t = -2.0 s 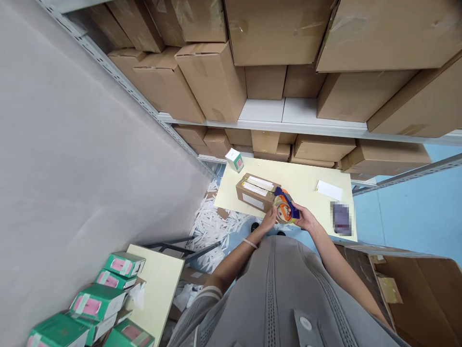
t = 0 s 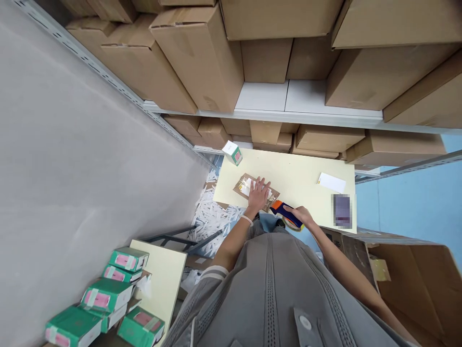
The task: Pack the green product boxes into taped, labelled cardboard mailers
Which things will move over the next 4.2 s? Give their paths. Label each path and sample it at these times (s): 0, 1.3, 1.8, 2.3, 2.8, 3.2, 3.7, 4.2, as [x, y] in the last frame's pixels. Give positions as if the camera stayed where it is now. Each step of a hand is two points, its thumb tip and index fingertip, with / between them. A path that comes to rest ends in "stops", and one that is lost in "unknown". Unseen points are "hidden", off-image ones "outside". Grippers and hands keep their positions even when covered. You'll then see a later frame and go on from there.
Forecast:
brown cardboard mailer: [256, 192] [256, 191] [257, 193] [262, 188] [260, 174] [244, 204] [207, 264] [170, 333]
orange and blue tape dispenser: [287, 215] [300, 199] [300, 199] [300, 199] [300, 199] [300, 199] [300, 199] hidden
left hand: [269, 191]/[272, 183] [268, 191]/[270, 182] [239, 173]/[242, 181] [229, 179]/[241, 184] [212, 179]/[224, 172] [209, 206]/[214, 206] [197, 298]/[189, 294] outside
right hand: [284, 208]/[291, 217] [263, 195]/[264, 201] [263, 197]/[266, 202] [295, 189]/[281, 193] [302, 177]/[291, 174] [268, 192]/[266, 190] [221, 247]/[213, 236] [177, 320]/[172, 285]

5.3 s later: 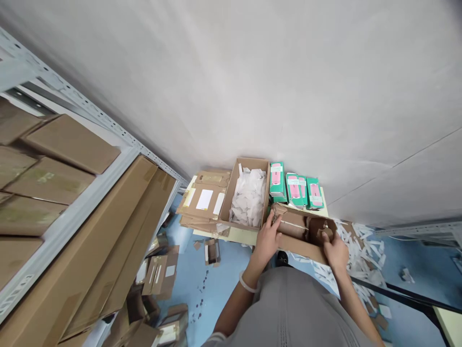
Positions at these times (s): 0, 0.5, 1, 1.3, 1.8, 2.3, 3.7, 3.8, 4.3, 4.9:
brown cardboard mailer: [303, 234] [312, 233] [320, 241] [319, 235] [309, 227] [310, 230] outside outside outside outside
bunch of white paper strips: hidden hidden hidden [244, 180] [256, 190] [302, 216] outside outside outside outside
left hand: [280, 235]/[284, 216] [261, 189]/[258, 179] [264, 193]/[261, 191] [246, 191]/[245, 189] [248, 195]/[254, 195] [292, 231]/[302, 221] outside outside outside outside
right hand: [324, 234]/[329, 236] [339, 233]/[344, 235] [351, 247]/[353, 252] [347, 240]/[350, 244] [336, 230]/[340, 234] [339, 234]/[342, 238] outside outside outside outside

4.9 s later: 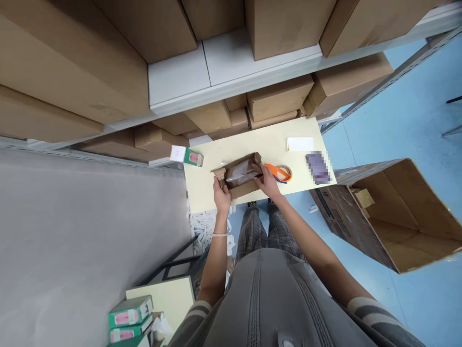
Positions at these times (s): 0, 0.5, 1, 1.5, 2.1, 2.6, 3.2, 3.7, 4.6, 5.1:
green product box: [187, 156] [187, 156] [187, 156] [187, 156] [187, 156] [187, 156] [187, 156] [187, 156] [187, 156] [176, 168]
left hand: [225, 187]/[214, 176] [226, 186]/[215, 174] [224, 174]/[218, 175] [217, 174]/[216, 177] [211, 177]/[215, 182] [229, 179]/[217, 168] [239, 193]/[218, 169] [241, 193]/[219, 169] [192, 153]/[176, 144] [166, 171]/[144, 169]
right hand: [256, 178]/[259, 165] [254, 176]/[258, 164] [253, 168]/[256, 164] [258, 166]/[259, 166] [263, 165]/[269, 167] [255, 179]/[246, 167] [247, 184]/[249, 154] stops

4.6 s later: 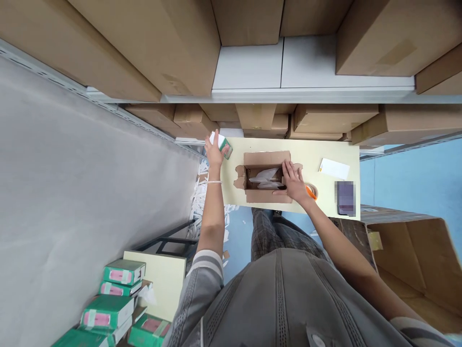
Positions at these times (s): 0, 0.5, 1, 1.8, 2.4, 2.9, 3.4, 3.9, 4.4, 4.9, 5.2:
brown cardboard mailer: [266, 177] [266, 177] [267, 180] [269, 182] [269, 185] [270, 186] [269, 185] [270, 185] [270, 184] [270, 182] [270, 181]
green product box: [222, 146] [211, 155] [256, 180] [269, 179] stops
left hand: [229, 145]/[217, 131] [204, 156]/[185, 148] [246, 182]/[228, 168] [260, 176]/[247, 166] [255, 175]/[246, 174] [249, 180]/[247, 178] unknown
right hand: [274, 186]/[284, 163] [273, 189]/[284, 163] [274, 188]/[285, 163] [286, 186]/[287, 173] [290, 183]/[288, 170] [291, 182]/[288, 169] [290, 183]/[289, 168] [293, 188]/[313, 171] [290, 197]/[284, 181] [294, 195]/[294, 177] [289, 185]/[297, 166]

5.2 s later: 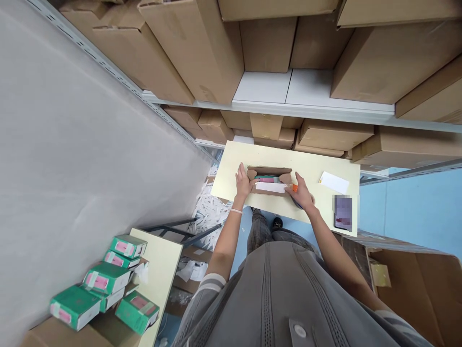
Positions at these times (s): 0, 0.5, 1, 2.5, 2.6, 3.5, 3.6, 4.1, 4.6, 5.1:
orange and blue tape dispenser: [297, 193] [297, 193] [297, 193] [277, 180] [275, 180] [274, 179] stops
left hand: [257, 177]/[243, 163] [256, 182]/[256, 173] [267, 191]/[266, 178] [253, 180]/[259, 178] [256, 177]/[262, 179] [261, 176]/[259, 180] unknown
right hand: [286, 187]/[295, 171] [284, 189]/[285, 173] [282, 195]/[283, 180] [285, 169]/[296, 180] [284, 169]/[296, 179] [281, 169]/[293, 179] stops

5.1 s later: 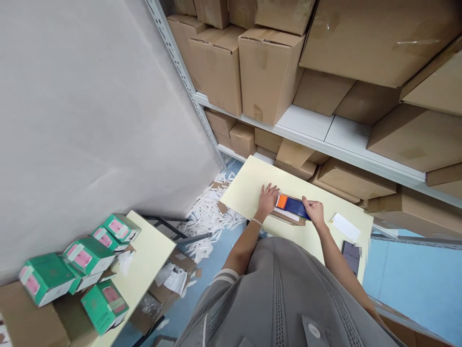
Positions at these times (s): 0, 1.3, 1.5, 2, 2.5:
brown cardboard mailer: [284, 209] [287, 207] [287, 207] [286, 207] [288, 198]
orange and blue tape dispenser: [292, 206] [320, 213] [319, 212] [321, 219] hidden
left hand: [276, 194]/[280, 190] [276, 194]/[278, 192] [276, 194]/[278, 192] [295, 225]/[299, 208] [299, 204]/[304, 194]
right hand: [303, 197]/[311, 211] [324, 201]/[329, 209] [325, 200]/[329, 207] [330, 209]/[330, 218] unknown

